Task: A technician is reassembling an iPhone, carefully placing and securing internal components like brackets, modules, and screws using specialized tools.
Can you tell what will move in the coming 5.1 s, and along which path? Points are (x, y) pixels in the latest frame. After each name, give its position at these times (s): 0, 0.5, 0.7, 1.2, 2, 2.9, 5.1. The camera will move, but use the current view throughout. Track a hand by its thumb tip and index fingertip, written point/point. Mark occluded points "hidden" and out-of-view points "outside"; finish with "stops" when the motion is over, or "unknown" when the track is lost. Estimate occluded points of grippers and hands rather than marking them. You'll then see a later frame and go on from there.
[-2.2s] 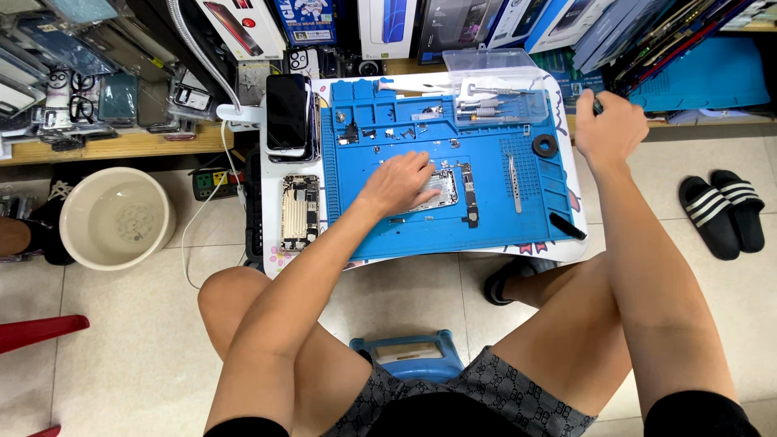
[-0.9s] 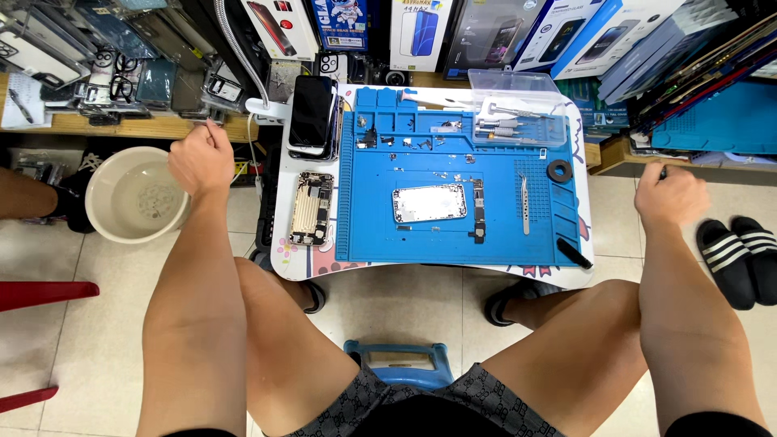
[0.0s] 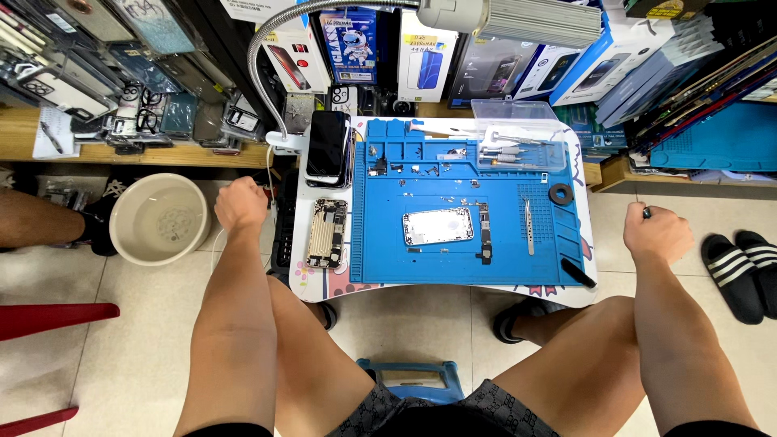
blue precision screwdriver with black cap: (646, 214) (641, 210) (637, 211) (639, 211) (611, 222) (614, 254) (603, 236)
left hand: (252, 191)/(259, 196) (261, 187)/(263, 181) (258, 196)/(276, 196) (250, 200)/(264, 201) (247, 207)/(262, 208) (262, 226)/(270, 228) unknown
right hand: (644, 207)/(638, 228) (638, 203)/(629, 226) (634, 205)/(627, 229) (636, 203)/(626, 227) (597, 216)/(596, 233) (596, 245)/(602, 252) (590, 226)/(583, 240)

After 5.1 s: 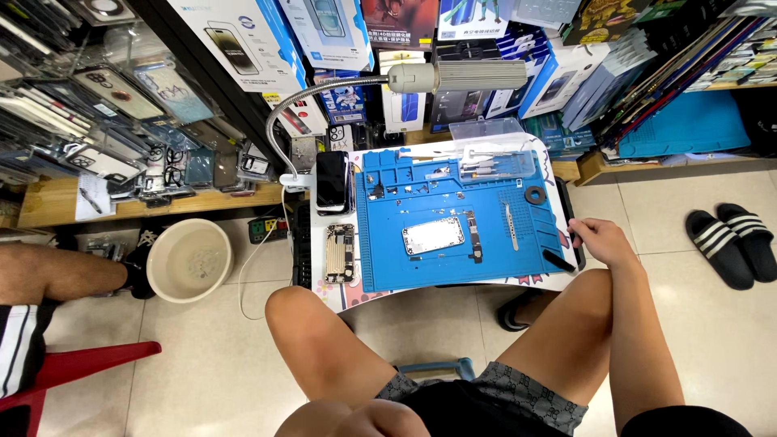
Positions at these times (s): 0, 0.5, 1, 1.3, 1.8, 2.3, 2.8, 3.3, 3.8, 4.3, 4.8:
silver iPhone rear housing: (433, 235) (433, 235) (433, 235) (433, 235) (433, 235) (433, 235) (433, 235) (432, 224) (442, 219) (440, 229) (439, 231)
blue precision screwdriver with black cap: (583, 228) (584, 224) (584, 225) (587, 229) (604, 245) (601, 247) (605, 248) (597, 192) (492, 179) (474, 189) (467, 202)
right hand: (571, 221)/(568, 233) (571, 220)/(569, 234) (570, 222)/(569, 238) (575, 223)/(572, 232) (589, 239)/(587, 250) (586, 242)/(585, 253) (590, 243)/(592, 256) (587, 187)/(584, 182) (493, 167)/(488, 177) (470, 182)/(470, 191) (464, 193)/(465, 201)

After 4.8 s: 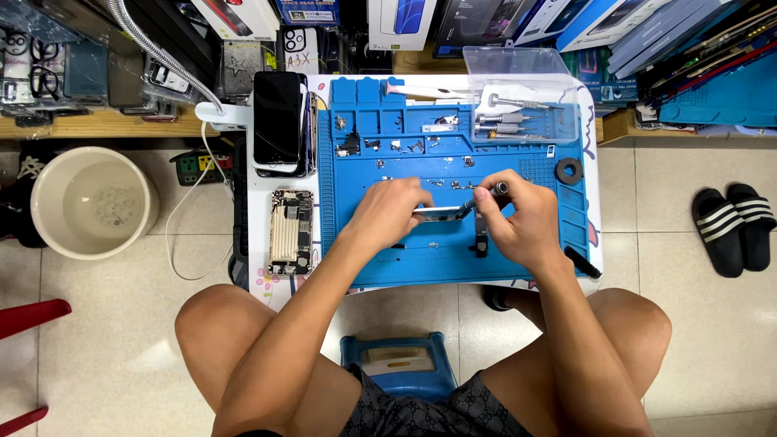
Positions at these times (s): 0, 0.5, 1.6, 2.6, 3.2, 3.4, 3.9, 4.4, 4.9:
blue precision screwdriver with black cap: (481, 199) (467, 203) (464, 204) (451, 206) (453, 209) (461, 210) (456, 210) (456, 212) (462, 214)
right hand: (479, 184)/(479, 196) (460, 201)/(464, 205) (454, 205)/(458, 207) (451, 197)/(448, 194) (452, 197)/(450, 192) (454, 199)/(446, 189) (451, 197)/(445, 192) stops

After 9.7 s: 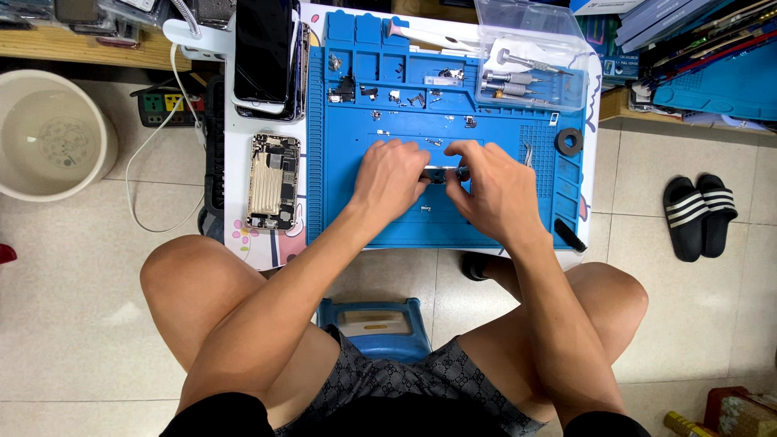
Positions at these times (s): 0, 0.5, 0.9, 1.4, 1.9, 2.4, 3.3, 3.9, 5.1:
blue precision screwdriver with black cap: (461, 175) (510, 158) (583, 163) (578, 152) (565, 154) (559, 154) (549, 154) (559, 154) (520, 165)
right hand: (450, 170)/(448, 154) (510, 163)/(506, 145) (593, 154)/(572, 150) (570, 150)/(578, 120) (551, 144)/(549, 136) (549, 152)/(557, 121) (545, 155)/(543, 119) (555, 152)/(551, 125) (502, 158)/(499, 154)

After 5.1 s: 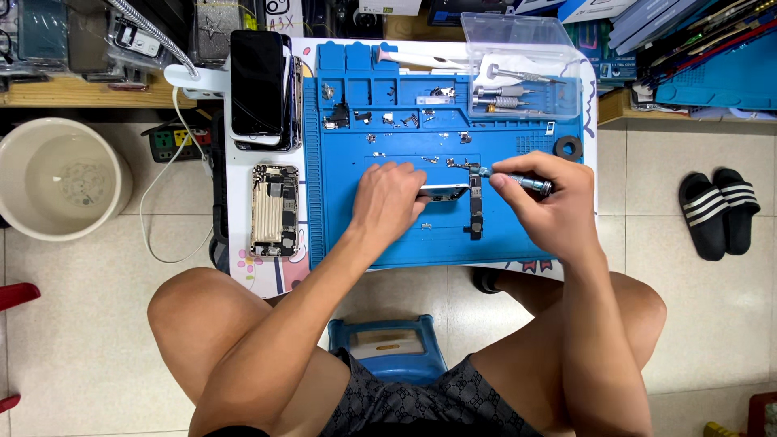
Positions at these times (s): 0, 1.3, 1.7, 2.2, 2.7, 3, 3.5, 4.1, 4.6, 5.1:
blue precision screwdriver with black cap: (512, 180) (464, 192) (463, 192) (464, 193) (461, 192) (458, 193) (455, 195) (448, 195) (452, 193) (457, 195)
right hand: (494, 174)/(491, 171) (448, 183)/(465, 194) (448, 180)/(465, 191) (448, 180)/(464, 192) (454, 181)/(453, 170) (451, 180)/(446, 172) (456, 180)/(451, 171) (454, 178)/(451, 173) (453, 188)/(446, 169) (449, 189)/(444, 174)

